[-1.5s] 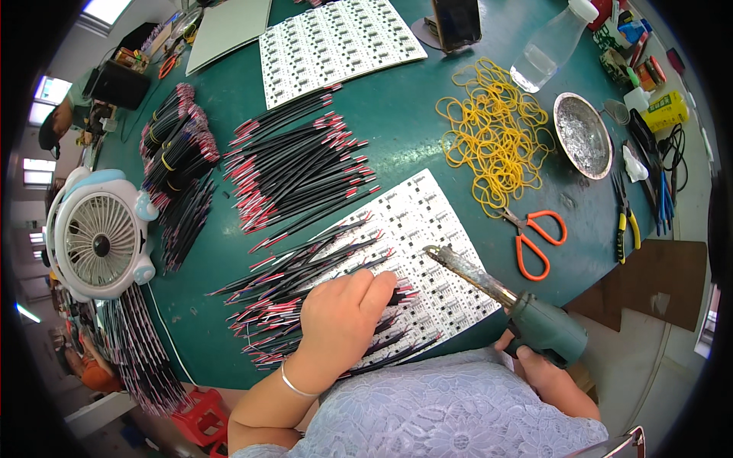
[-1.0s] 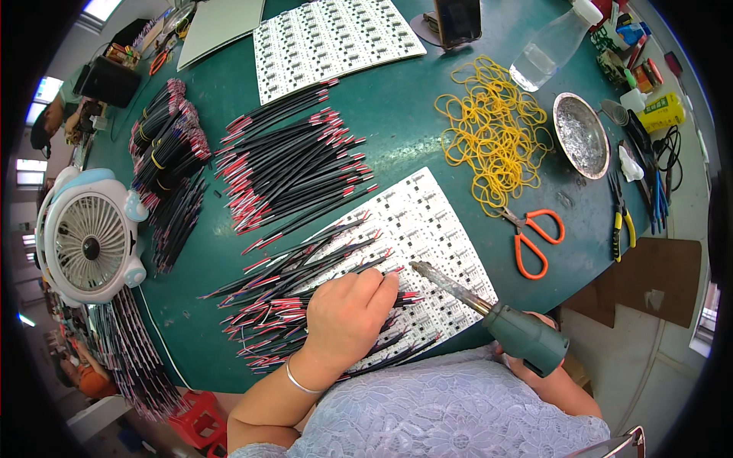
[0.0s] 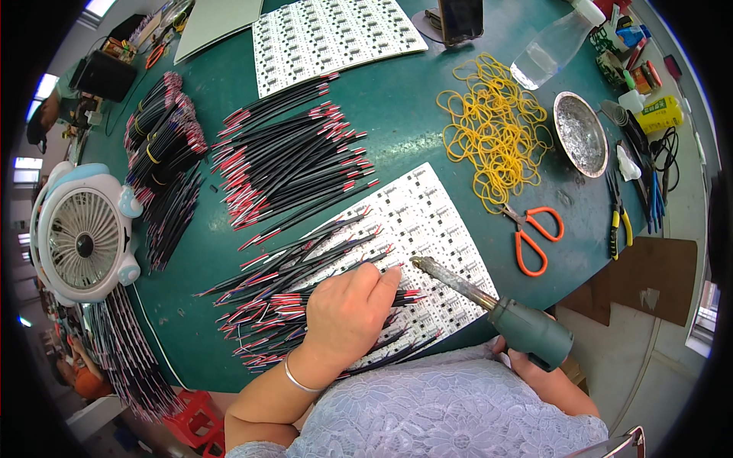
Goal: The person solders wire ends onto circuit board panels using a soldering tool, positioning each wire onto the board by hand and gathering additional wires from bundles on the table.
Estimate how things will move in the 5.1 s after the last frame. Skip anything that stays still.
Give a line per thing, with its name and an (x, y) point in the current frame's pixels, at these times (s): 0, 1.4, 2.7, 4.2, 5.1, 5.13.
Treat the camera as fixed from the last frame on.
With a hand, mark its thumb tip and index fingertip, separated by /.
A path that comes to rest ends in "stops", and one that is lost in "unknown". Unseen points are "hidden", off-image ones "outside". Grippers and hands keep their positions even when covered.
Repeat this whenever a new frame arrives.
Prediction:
green soldering gun: (514, 321) (509, 315) (540, 306) (500, 337) stops
bunch of black wires with red and white ends: (376, 301) (374, 297) (370, 309) (382, 316) stops
left hand: (377, 292)/(396, 275) (376, 286)/(393, 278) (373, 302)/(390, 286) (391, 306)/(405, 290) stops
right hand: (502, 344)/(497, 324) (505, 346)/(497, 323) (535, 344)/(521, 302) (491, 352)/(492, 339) stops

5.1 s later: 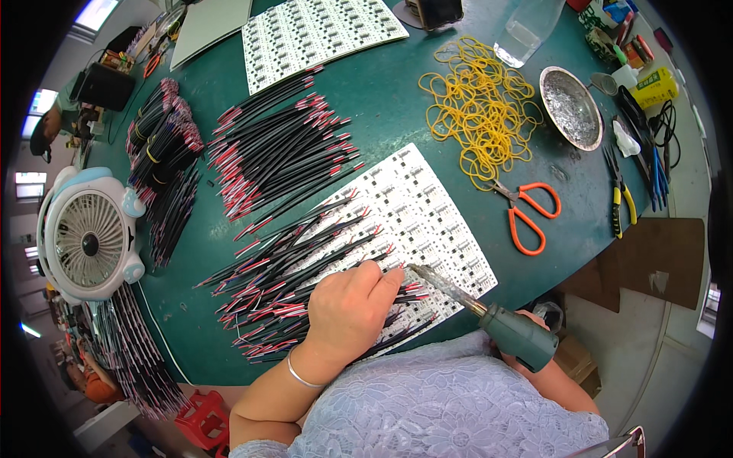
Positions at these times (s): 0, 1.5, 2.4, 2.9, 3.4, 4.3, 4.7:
green soldering gun: (502, 326) (535, 314) (509, 330) (520, 334) (508, 329) (515, 333) (506, 335)
bunch of black wires with red and white ends: (378, 300) (363, 333) (388, 317) stops
left hand: (381, 288)/(397, 276) (383, 329)/(393, 313) (389, 308)/(410, 289) (388, 311)/(410, 290) (390, 308)/(409, 289) (398, 304)/(411, 291) (386, 308)/(407, 291)
right hand: (490, 343)/(490, 328) (517, 341)/(509, 320) (500, 352)/(503, 322) (503, 348)/(502, 329) (500, 349)/(495, 332) stops

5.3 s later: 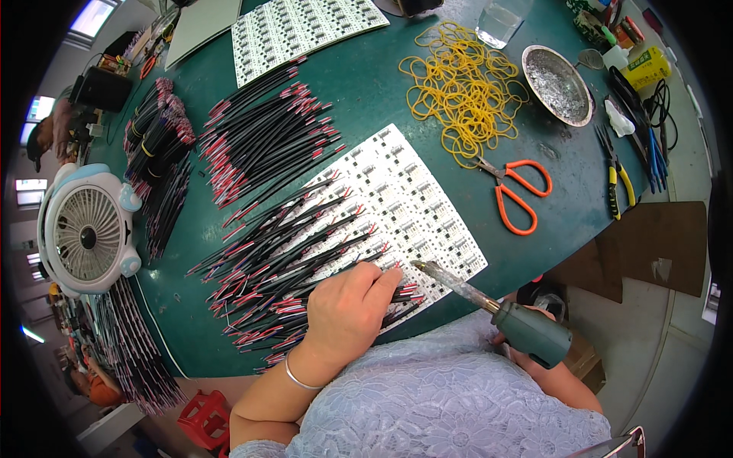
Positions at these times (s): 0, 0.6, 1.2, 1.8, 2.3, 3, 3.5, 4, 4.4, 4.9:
green soldering gun: (515, 322) (504, 324) (549, 312) (528, 324) (517, 323) (506, 327) (514, 328) (505, 331) (516, 331) (508, 335)
bunch of black wires with red and white ends: (373, 302) (375, 303) (360, 332) (380, 310) stops
left hand: (374, 295)/(394, 274) (384, 291)/(398, 276) (363, 318)/(382, 287) (386, 307)/(404, 288) (387, 302)/(405, 288) (388, 307)/(407, 287) (397, 303)/(402, 289) stops
right hand: (497, 337)/(495, 318) (495, 342)/(498, 321) (546, 345)/(521, 309) (512, 348)/(506, 333) (503, 349)/(499, 336) (495, 347)/(498, 328) (500, 346)/(497, 329) (496, 346)/(498, 333) (501, 350)/(507, 325) (497, 351)/(497, 335)

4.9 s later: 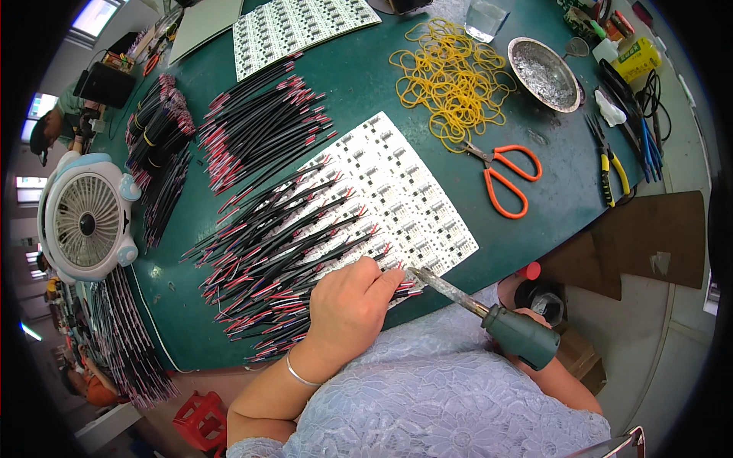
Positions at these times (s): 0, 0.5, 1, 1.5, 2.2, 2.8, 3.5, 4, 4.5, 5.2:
green soldering gun: (504, 326) (536, 314) (551, 234) (525, 173) (535, 164) (532, 172) (531, 103) (492, 147) (466, 204) (446, 201)
bunch of black wires with red and white ends: (373, 297) (362, 302) (227, 194) (247, 111) hidden hidden hidden hidden hidden hidden
bunch of black wires with blue and red ends: (160, 199) (160, 199) (160, 199) (160, 199) (161, 205) (145, 238) (228, 129) (306, 169) stops
left hand: (392, 286)/(395, 278) (374, 298)/(390, 278) (234, 193)/(231, 160) (274, 111)/(271, 94) (183, 205)/(177, 185) (129, 229)/(123, 223) (225, 145)/(245, 99) (312, 176)/(318, 153) (312, 182)/(323, 161) (311, 182)/(320, 161)
right hand: (493, 343)/(493, 326) (516, 339)/(506, 317) (543, 280)/(530, 234) (529, 212)/(511, 174) (536, 217)/(522, 185) (538, 216)/(523, 190) (533, 157)/(514, 131) (506, 175)/(480, 151) (465, 248)/(453, 218) (456, 236)/(446, 214)

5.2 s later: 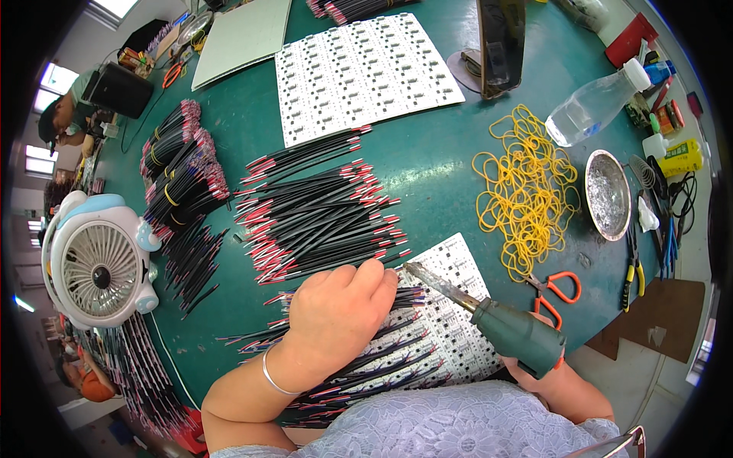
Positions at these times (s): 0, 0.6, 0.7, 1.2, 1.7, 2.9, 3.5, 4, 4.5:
green soldering gun: (497, 322) (503, 323) (502, 324) (544, 317) (525, 334) (518, 338) (510, 340) (511, 340) (547, 338)
bunch of black wires with blue and red ends: (378, 301) (377, 305) (378, 305) (387, 327) (388, 319) (392, 321) (392, 321) (392, 322) (397, 334)
left hand: (375, 297)/(387, 276) (377, 297)/(390, 280) (378, 298)/(391, 281) (384, 317)/(398, 293) (388, 316)/(403, 294) (393, 313)/(402, 295) unknown
right hand: (499, 354)/(495, 335) (500, 361)/(497, 329) (499, 361)/(497, 333) (542, 353)/(521, 316) (521, 360)/(512, 340) (511, 370)/(506, 339) (510, 366)/(502, 343) (505, 371)/(501, 348) (542, 377)/(528, 332)

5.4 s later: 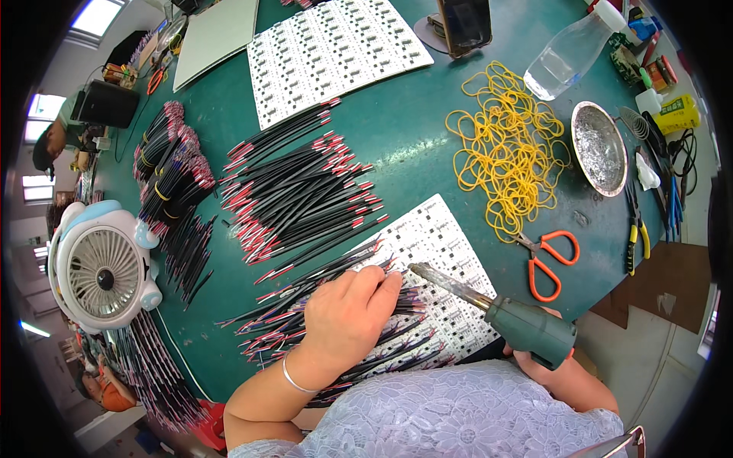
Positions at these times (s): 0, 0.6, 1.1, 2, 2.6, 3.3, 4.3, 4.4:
green soldering gun: (511, 318) (517, 322) (508, 329) (531, 335) (516, 335) (523, 335) (538, 320) (535, 318)
bunch of black wires with blue and red ends: (380, 303) (380, 304) (382, 308) (387, 327) (389, 323) (391, 322) (364, 339) (347, 328)
left hand: (383, 296)/(396, 279) (382, 294)/(395, 279) (387, 299)/(398, 283) (382, 324)/(402, 303) (383, 313)/(404, 294) (384, 316)/(404, 294) (355, 325)/(377, 298) (336, 312)/(356, 280)
right hand: (513, 345)/(504, 323) (513, 347)/(507, 322) (512, 349)/(503, 328) (518, 363)/(514, 344) (516, 360)/(509, 341) (514, 366)/(511, 344) (525, 348)/(520, 324) (521, 349)/(516, 325)

